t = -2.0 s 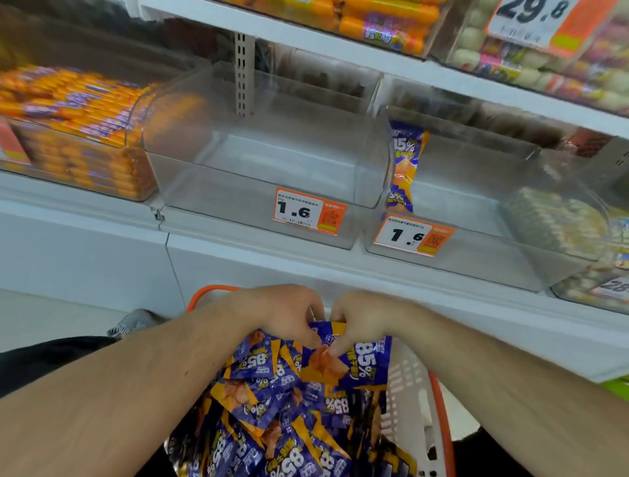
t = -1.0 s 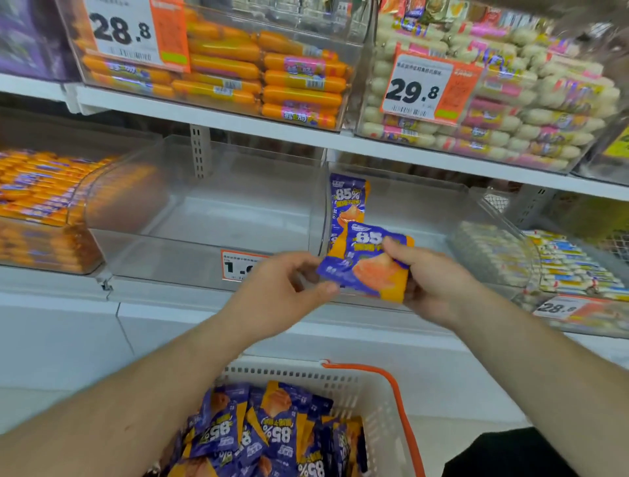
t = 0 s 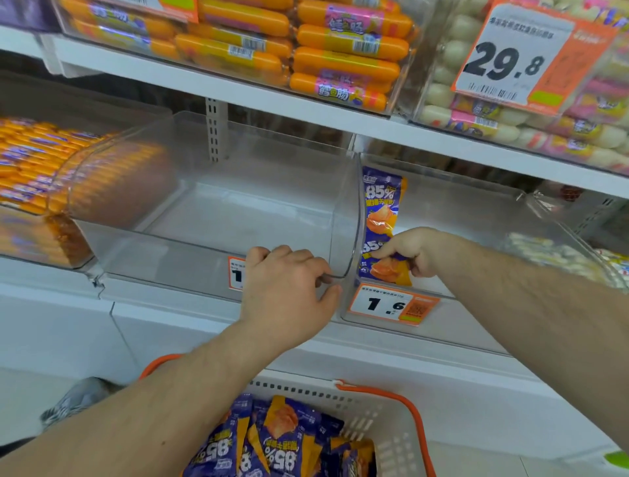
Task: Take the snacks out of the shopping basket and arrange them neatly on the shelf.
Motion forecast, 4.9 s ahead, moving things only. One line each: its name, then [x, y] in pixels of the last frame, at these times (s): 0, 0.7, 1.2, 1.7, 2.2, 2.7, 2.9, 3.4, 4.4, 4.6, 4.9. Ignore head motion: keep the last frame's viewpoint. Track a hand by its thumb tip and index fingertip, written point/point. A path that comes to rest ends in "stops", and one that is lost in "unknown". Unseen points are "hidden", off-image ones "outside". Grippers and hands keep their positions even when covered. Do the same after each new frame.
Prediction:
purple and orange snack packet: [385, 260] [385, 211] [382, 208] [378, 251] [378, 251] [378, 251] [378, 251] [378, 251] [378, 251] hidden hidden
purple and orange snack packet: [282, 441] [282, 441] [282, 441] [282, 441] [282, 441] [281, 436] [287, 432] [332, 403] [429, 236] [396, 253] [380, 263]
left hand: [339, 283]/[325, 287] [344, 289]/[326, 290] [346, 290]/[326, 291] [345, 292]/[336, 256] [267, 426]/[257, 414] [267, 430]/[254, 421] [269, 430]/[255, 419] [304, 419]/[308, 387] [383, 224]/[368, 216] [359, 222]/[345, 240] [367, 221]/[348, 247]
right hand: [369, 261]/[375, 256] [379, 215]/[386, 204] [366, 221]/[376, 222] [387, 232]/[398, 235] [298, 374]/[299, 371] [270, 454]/[310, 462] [287, 449]/[304, 456] [323, 399]/[322, 377] [448, 235]/[475, 234] [412, 254]/[423, 250] [371, 263]/[382, 258]

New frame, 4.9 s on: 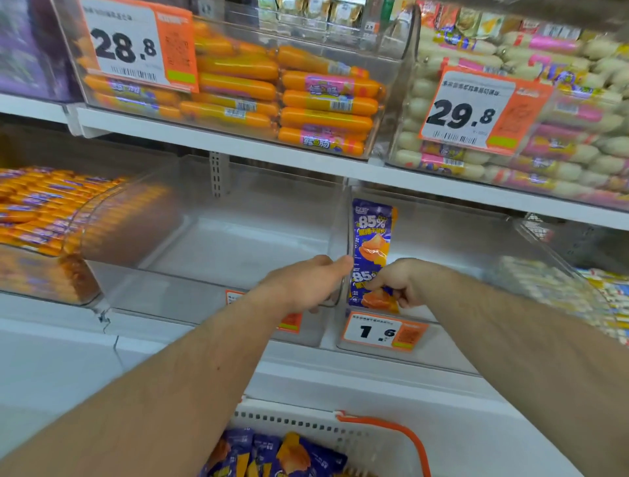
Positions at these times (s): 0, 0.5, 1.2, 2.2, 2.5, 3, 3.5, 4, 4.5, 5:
purple and orange snack packet: [374, 290] [378, 275] [377, 242] [372, 285] [372, 285] [372, 285] [372, 285] [372, 285] hidden hidden
purple and orange snack packet: hidden hidden hidden hidden outside outside [279, 454] [309, 396] [422, 274] [374, 293]
left hand: [354, 252]/[340, 276] [352, 253]/[338, 278] [350, 253]/[336, 277] [348, 255]/[338, 264] [302, 368]/[312, 353] [252, 436]/[242, 430] [260, 428]/[263, 398] [296, 391]/[304, 382] [347, 240]/[335, 267] [344, 254]/[325, 291]
right hand: [366, 291]/[376, 285] [374, 278]/[377, 267] [359, 258]/[373, 246] [382, 247]/[386, 243] [331, 299]/[326, 304] outside [295, 436]/[298, 430] [337, 364]/[339, 359] [431, 263]/[440, 275] [363, 298]/[370, 299]

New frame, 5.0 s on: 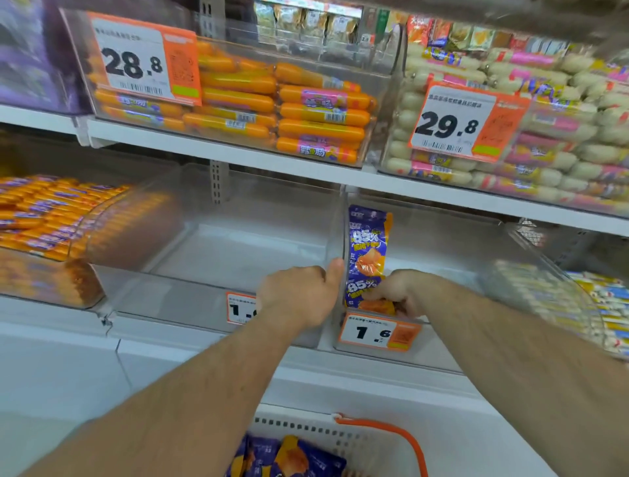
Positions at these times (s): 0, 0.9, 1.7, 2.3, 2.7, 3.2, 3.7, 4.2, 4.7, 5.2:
purple and orange snack packet: [371, 296] [369, 274] [360, 284] [360, 284] [360, 284] [360, 284] [360, 284] hidden hidden hidden
purple and orange snack packet: outside outside outside outside outside [308, 383] [415, 265] [371, 287] [365, 291] [365, 291]
left hand: [340, 257]/[322, 294] [343, 258]/[323, 292] [285, 321]/[285, 314] [238, 423]/[237, 412] [248, 434]/[234, 424] [274, 399]/[290, 394] [332, 272]/[329, 277] [344, 310]/[322, 299] [332, 307]/[325, 270] [212, 400]/[198, 398]
right hand: [360, 301]/[367, 301] [362, 274]/[366, 277] [332, 295]/[327, 299] outside [268, 472]/[275, 457] [327, 356]/[332, 351] [431, 250]/[454, 254] [380, 288]/[387, 290] [389, 254]/[384, 256] [237, 444]/[237, 453]

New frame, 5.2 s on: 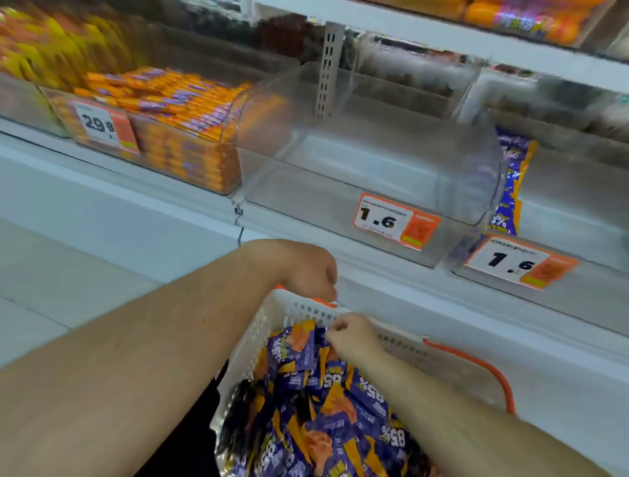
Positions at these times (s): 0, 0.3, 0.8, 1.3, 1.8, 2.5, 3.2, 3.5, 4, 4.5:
purple and orange snack packet: [293, 346] [291, 344] [358, 307] [402, 295] [543, 227] [489, 228] [506, 223] stops
purple and orange snack packet: [366, 391] [366, 391] [366, 391] [366, 391] [366, 391] [366, 391] [366, 391] [371, 384] [366, 376] [404, 309]
left hand: [336, 291]/[321, 288] [337, 279]/[329, 271] [344, 302]/[304, 276] [386, 283]/[389, 275] [509, 155]/[485, 146] [483, 240]/[458, 211] [400, 288]/[406, 260] [365, 331]/[355, 323] [370, 335]/[357, 322] [395, 331]/[389, 300]
right hand: [335, 336]/[337, 343] [310, 346]/[317, 349] [381, 316]/[360, 301] [454, 300]/[471, 294] [573, 226]/[589, 230] [503, 242]/[509, 243] [438, 281]/[441, 288] [372, 377]/[382, 379] [377, 363]/[378, 370] [447, 295]/[463, 303]

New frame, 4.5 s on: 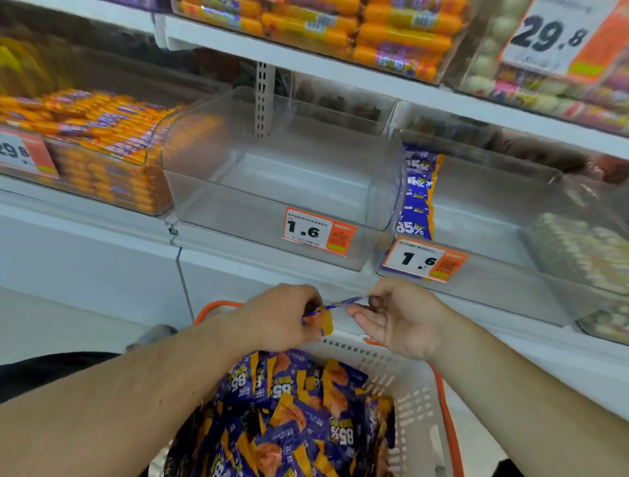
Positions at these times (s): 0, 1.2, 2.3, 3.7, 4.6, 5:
purple and orange snack packet: [332, 311] [440, 199] [418, 233] [418, 233] hidden hidden
purple and orange snack packet: hidden hidden hidden [334, 306] [448, 213] [440, 209]
left hand: [323, 332]/[320, 305] [371, 277]/[360, 232] [370, 314]/[368, 283] [322, 319]/[303, 316] [375, 267]/[373, 250] [370, 280]/[364, 264]
right hand: [367, 294]/[376, 299] [478, 179]/[474, 194] [438, 199]/[439, 197] [360, 314]/[349, 306] [475, 209]/[471, 206] [457, 203]/[458, 204]

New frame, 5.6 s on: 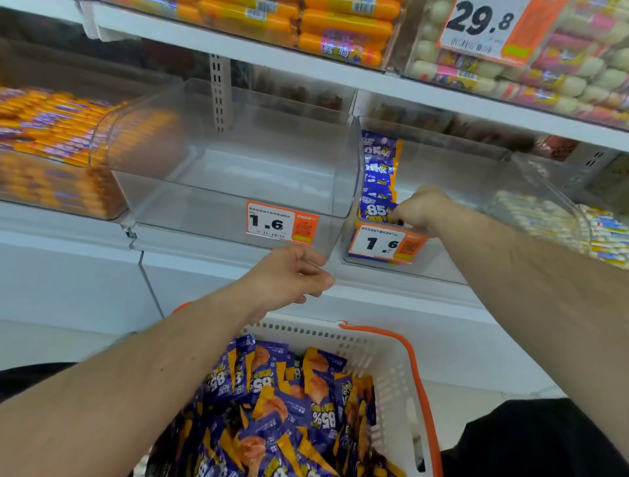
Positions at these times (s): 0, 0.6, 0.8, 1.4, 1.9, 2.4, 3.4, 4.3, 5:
purple and orange snack packet: [278, 408] [278, 408] [271, 404] [273, 327] [258, 283] [367, 204] [389, 210] [379, 212] [379, 212]
purple and orange snack packet: [261, 450] [261, 450] [261, 450] [261, 450] [261, 450] hidden hidden [265, 464] [288, 376]
left hand: [332, 279]/[327, 263] [284, 359]/[285, 326] [284, 352]/[286, 319] [246, 314]/[223, 293] [247, 261]/[255, 252] [341, 172]/[333, 161] [359, 214]/[349, 176] [271, 334]/[272, 307] [274, 343]/[272, 305]
right hand: [389, 216]/[403, 217] [296, 385]/[306, 382] [277, 409]/[291, 396] [290, 337]/[279, 320] [302, 287]/[307, 278] [374, 209]/[367, 187] [386, 219]/[412, 223] [270, 427]/[285, 410] [272, 345]/[275, 335]

